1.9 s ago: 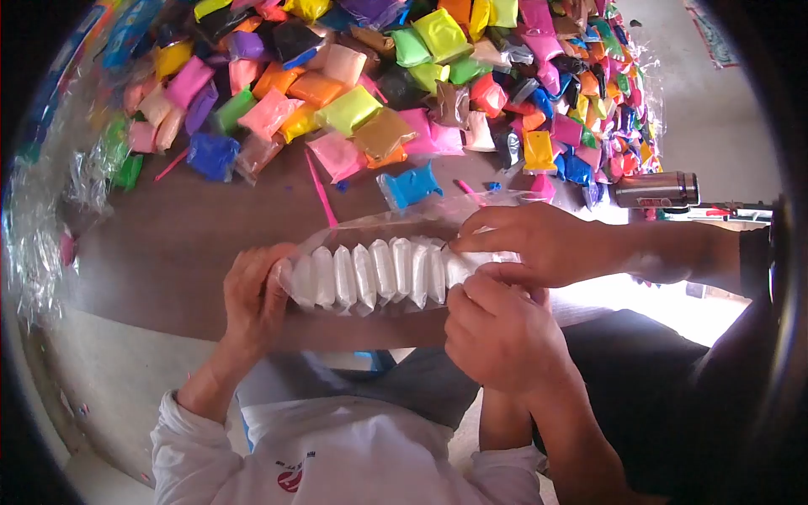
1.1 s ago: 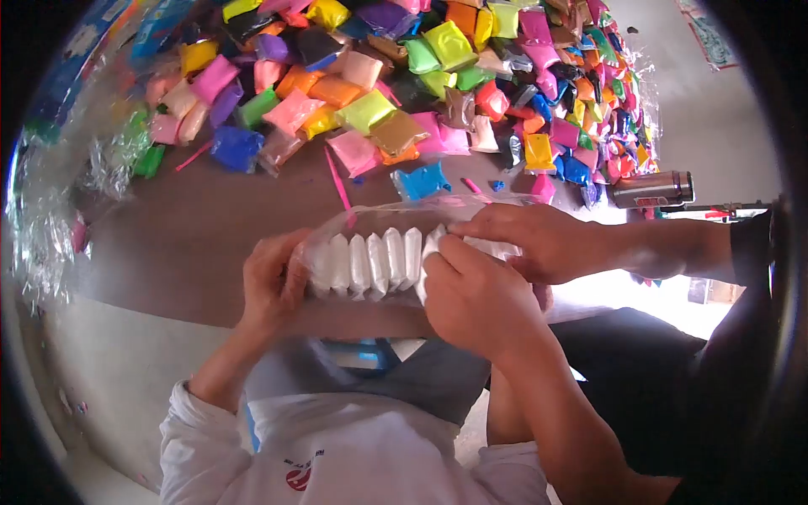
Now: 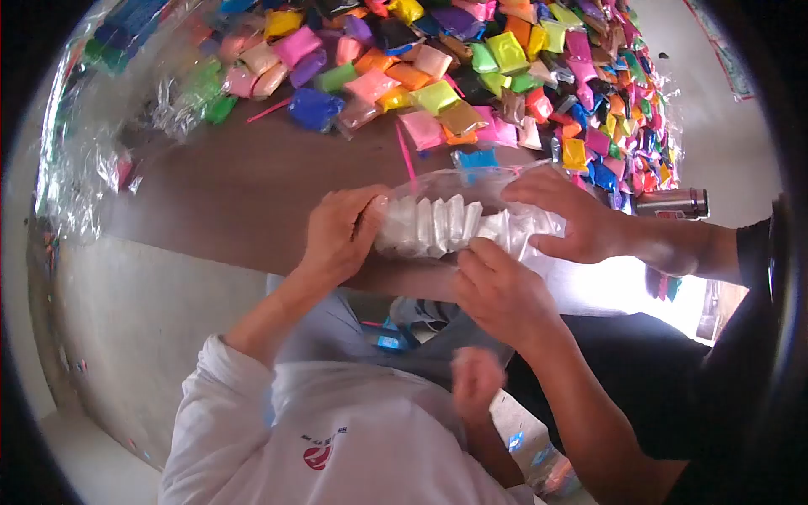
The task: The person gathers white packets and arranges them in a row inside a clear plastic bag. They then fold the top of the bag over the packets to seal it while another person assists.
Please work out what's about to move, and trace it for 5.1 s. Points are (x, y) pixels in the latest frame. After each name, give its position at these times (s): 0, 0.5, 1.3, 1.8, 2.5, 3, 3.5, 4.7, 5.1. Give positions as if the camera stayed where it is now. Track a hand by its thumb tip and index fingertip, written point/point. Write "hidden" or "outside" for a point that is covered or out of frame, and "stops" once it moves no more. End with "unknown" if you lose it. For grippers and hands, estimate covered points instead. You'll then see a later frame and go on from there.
clear plastic bag of white packets: (465, 223) (433, 224) (416, 233) (422, 232) (442, 234) (420, 237) (394, 249) (394, 222) (401, 231)
right hand: (438, 358)/(436, 350) (452, 229)/(458, 206) (429, 217)/(431, 208) (443, 226)/(446, 229) (428, 262)/(430, 259) (436, 229)/(442, 224) (400, 216)/(408, 197) (399, 240)/(402, 241) (403, 253)/(403, 211)

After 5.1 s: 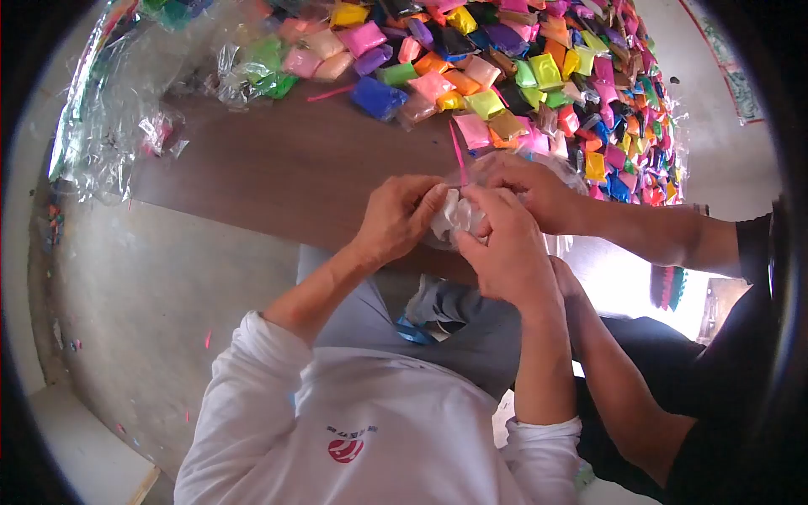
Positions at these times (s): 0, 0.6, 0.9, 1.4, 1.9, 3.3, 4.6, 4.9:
clear plastic bag of white packets: (462, 215) (456, 220) (457, 223) (500, 236) (535, 221) (511, 220) (529, 246) (533, 249)
left hand: (442, 190)/(440, 192) (442, 194)/(444, 194) (445, 192)/(447, 197) (446, 200)/(446, 194) (445, 204)/(444, 193) (444, 206)/(443, 197) (445, 256)/(441, 210) (445, 254)/(444, 208)
right hand: (466, 233)/(468, 196) (455, 232)/(457, 200) (452, 229)/(456, 199) (554, 220)/(547, 199) (476, 250)/(485, 208) stops

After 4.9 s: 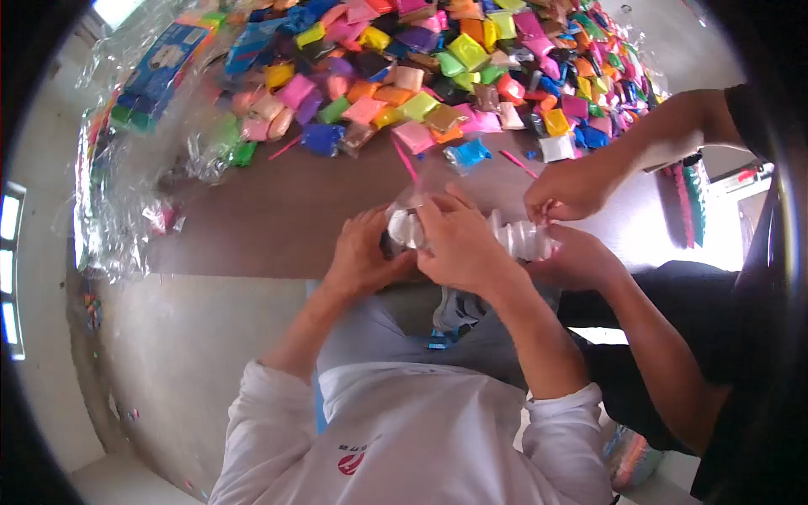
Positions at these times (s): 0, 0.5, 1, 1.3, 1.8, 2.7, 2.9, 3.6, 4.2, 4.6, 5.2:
clear plastic bag of white packets: (492, 227) (470, 235) (454, 237) (459, 235) (467, 235) (470, 234) (472, 233) (476, 233) stops
left hand: (410, 257)/(397, 216) (410, 254)/(402, 224) (410, 255)/(398, 222) (412, 256)/(398, 220) (408, 255)/(400, 224) (408, 258)/(399, 220) (411, 258)/(398, 221) (410, 256)/(398, 222) (416, 258)/(401, 208) (420, 250)/(409, 207) (418, 234)/(416, 209)
right hand: (427, 244)/(422, 207) (466, 301)/(472, 276) (483, 261)/(480, 208) (479, 262)/(478, 211) (580, 278)/(598, 252) (549, 245)/(556, 233) (549, 254)/(553, 246) (559, 241)/(566, 228) (558, 230)/(570, 188) (545, 255)/(548, 236) (556, 223)/(554, 211)

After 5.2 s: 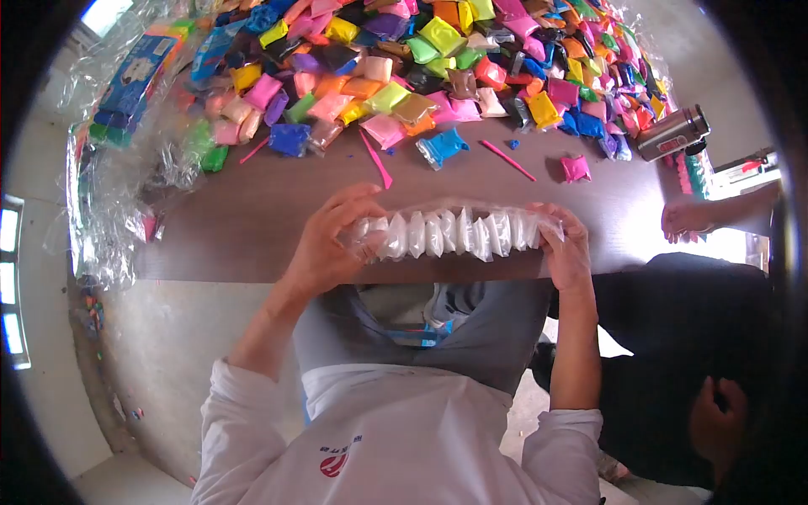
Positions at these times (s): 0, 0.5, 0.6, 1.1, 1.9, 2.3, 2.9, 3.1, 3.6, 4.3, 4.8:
left hand: (379, 238)/(377, 211) (382, 258)/(377, 229) (383, 265)/(378, 234) (378, 250)/(363, 237) (378, 258)/(364, 244) (378, 255)/(363, 243) (372, 294)/(360, 254) (382, 300)/(362, 250) (394, 266)/(375, 242) (392, 265)/(376, 229) (391, 261)/(375, 219)
right hand: (540, 220)/(538, 207) (541, 224)/(540, 214) (539, 223)/(539, 214) (539, 226)/(539, 217) (530, 231)/(540, 230) (531, 230)/(538, 226) (539, 244)/(536, 222) (522, 226)/(526, 210) (505, 226)/(532, 190) (505, 239)/(508, 194) (507, 236)/(502, 189)

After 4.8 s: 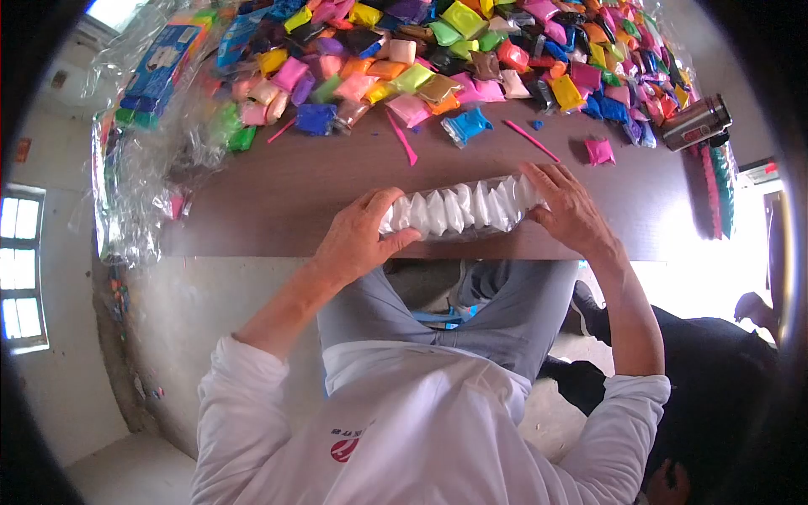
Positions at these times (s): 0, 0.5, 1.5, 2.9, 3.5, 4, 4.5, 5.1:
clear plastic bag of white packets: (461, 208) (447, 188) (441, 187) (471, 170) (683, 163) stops
left hand: (415, 235)/(400, 194) (397, 203)/(382, 167) (398, 204)/(384, 168) (405, 209)/(390, 172) (272, 150)/(279, 150) (298, 182)/(290, 190) stops
right hand: (531, 215)/(525, 167) (524, 204)/(519, 159) (460, 234)/(481, 142) (462, 213)/(464, 203) (521, 185)/(503, 185) (468, 194)/(467, 204) (488, 213)/(496, 215) (548, 236)/(547, 233)

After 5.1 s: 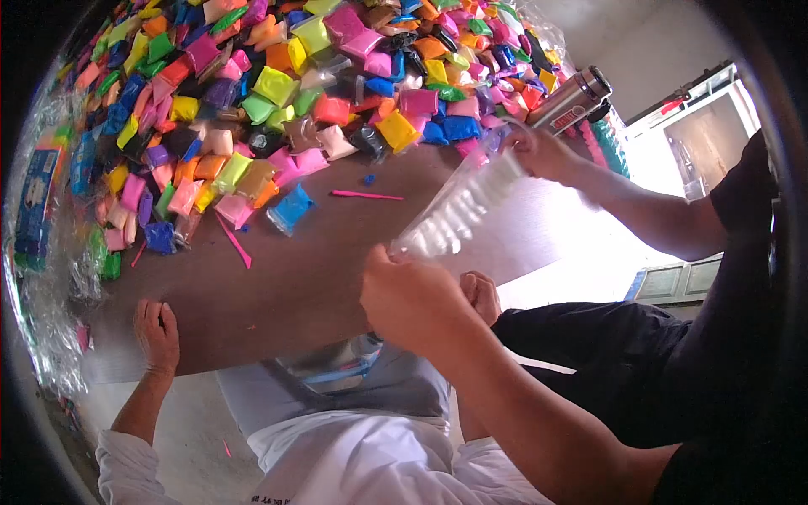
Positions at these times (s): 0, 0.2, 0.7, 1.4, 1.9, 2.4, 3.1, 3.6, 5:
left hand: (164, 306)/(160, 313) (164, 305)/(160, 314) (163, 305)/(160, 314) (162, 306)/(160, 314) (163, 306)/(159, 313) (162, 307)/(159, 314) (162, 306)/(159, 314) (163, 306)/(160, 315) (173, 298)/(181, 314)
right hand: (394, 304)/(395, 300) (414, 285)/(412, 272) (416, 272)/(420, 261) (414, 263)/(419, 263) (421, 232)/(425, 230) (442, 235)/(437, 224) (443, 278)/(453, 263) (404, 257)/(413, 252) (432, 245)/(432, 239)

